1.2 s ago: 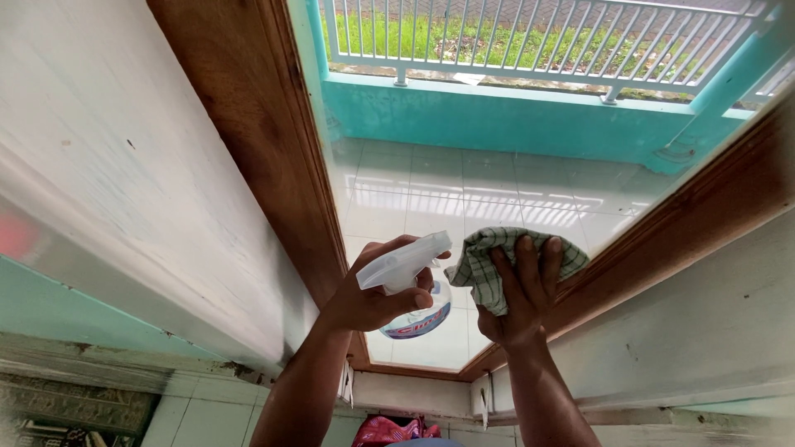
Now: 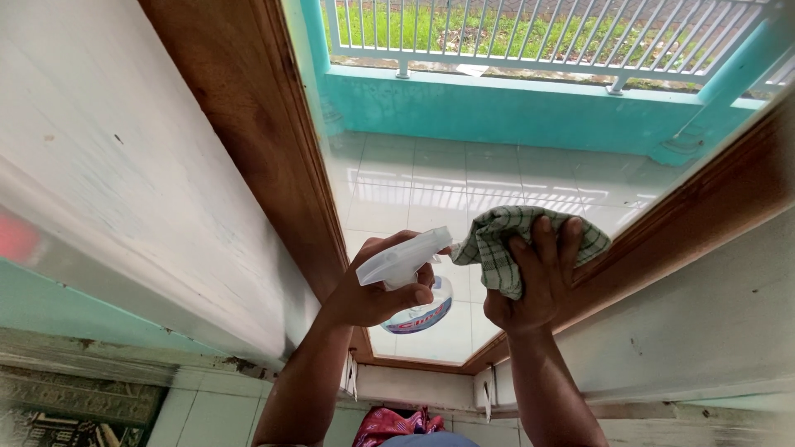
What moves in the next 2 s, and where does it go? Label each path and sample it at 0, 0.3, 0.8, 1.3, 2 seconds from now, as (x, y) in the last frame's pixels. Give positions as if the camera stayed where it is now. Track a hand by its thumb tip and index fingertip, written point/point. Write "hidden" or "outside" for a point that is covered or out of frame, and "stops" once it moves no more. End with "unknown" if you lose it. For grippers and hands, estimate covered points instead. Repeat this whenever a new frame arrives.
right hand: (489, 268)/(510, 237) (485, 276)/(491, 253) (479, 274)/(498, 234) (490, 277)/(497, 253) (494, 293)/(506, 247)

